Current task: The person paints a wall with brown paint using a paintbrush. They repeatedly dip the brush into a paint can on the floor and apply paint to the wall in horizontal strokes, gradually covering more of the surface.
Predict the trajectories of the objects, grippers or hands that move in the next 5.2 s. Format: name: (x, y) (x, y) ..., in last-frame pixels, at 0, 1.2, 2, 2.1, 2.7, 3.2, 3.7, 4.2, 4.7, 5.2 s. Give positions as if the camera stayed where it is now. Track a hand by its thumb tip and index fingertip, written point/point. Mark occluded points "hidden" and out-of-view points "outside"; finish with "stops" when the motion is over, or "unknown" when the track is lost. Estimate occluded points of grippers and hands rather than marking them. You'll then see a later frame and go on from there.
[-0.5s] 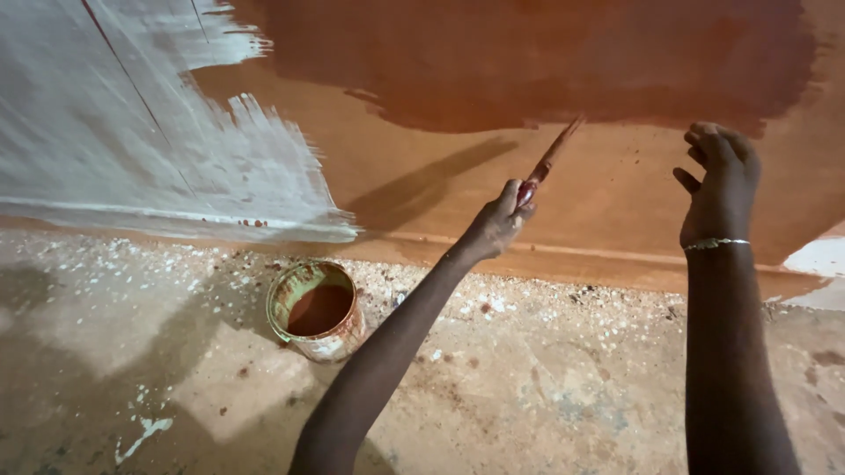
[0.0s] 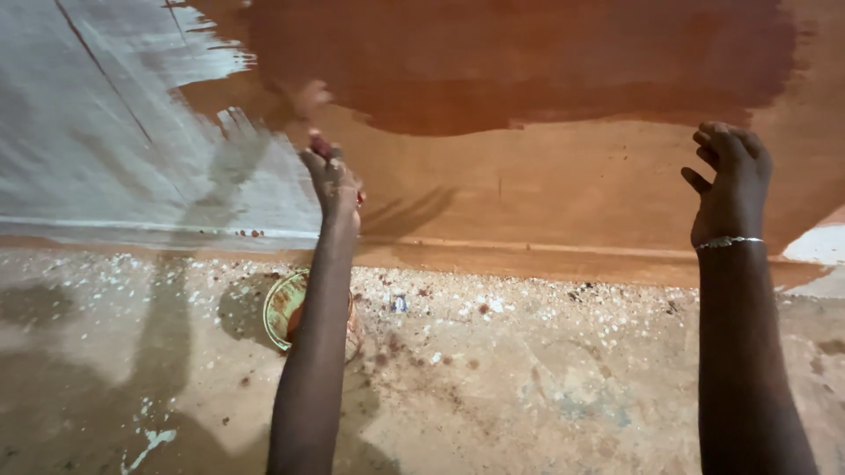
paintbrush with red handle: (318, 132) (524, 160) (623, 146) (640, 147) (636, 151) (468, 172) (569, 148) (651, 152) (485, 166) (508, 157)
left hand: (332, 145)/(316, 146) (521, 197)/(517, 177) (554, 188)/(555, 173) (529, 186)/(522, 174) (490, 207)/(481, 184) (480, 223)/(479, 193) (485, 213)/(480, 193) (478, 212)/(473, 197) (482, 216)/(480, 205) (478, 214)/(476, 199)
right hand: (718, 131)/(716, 128) (730, 140)/(723, 146) (603, 175)/(587, 192) (625, 168)/(602, 177) (630, 162)/(616, 192) (492, 184)/(497, 218) (568, 157)/(565, 189) (639, 160)/(619, 184) (508, 184)/(519, 211) (510, 172)/(506, 199)

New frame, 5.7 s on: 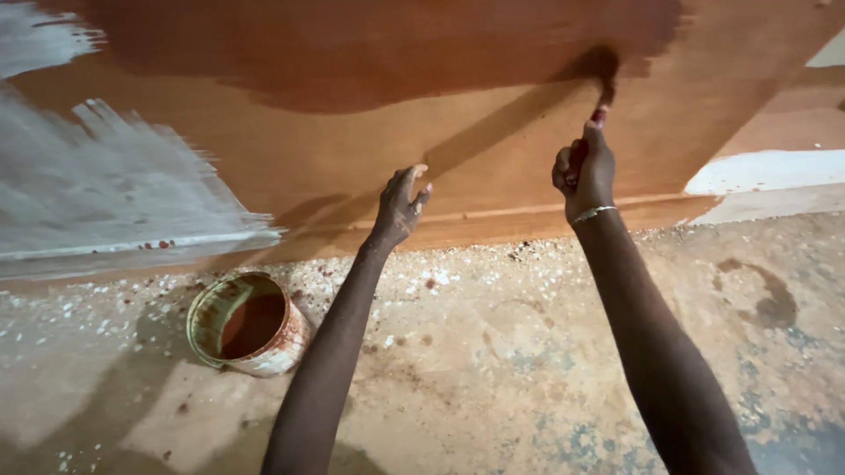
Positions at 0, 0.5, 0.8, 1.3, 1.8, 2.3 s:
paintbrush with red handle: (601, 112) (416, 143) (576, 122) (336, 138) (393, 127) (393, 119)
left hand: (428, 187)/(422, 167) (429, 198)/(426, 173) (419, 187)/(413, 169) (374, 196)/(363, 171) (358, 189)/(352, 174) (346, 185)/(339, 171)
right hand: (588, 125)/(580, 151) (440, 161)/(448, 187) (559, 126)/(542, 153) (357, 161)/(363, 191) (390, 142)/(388, 176) (393, 131)/(376, 165)

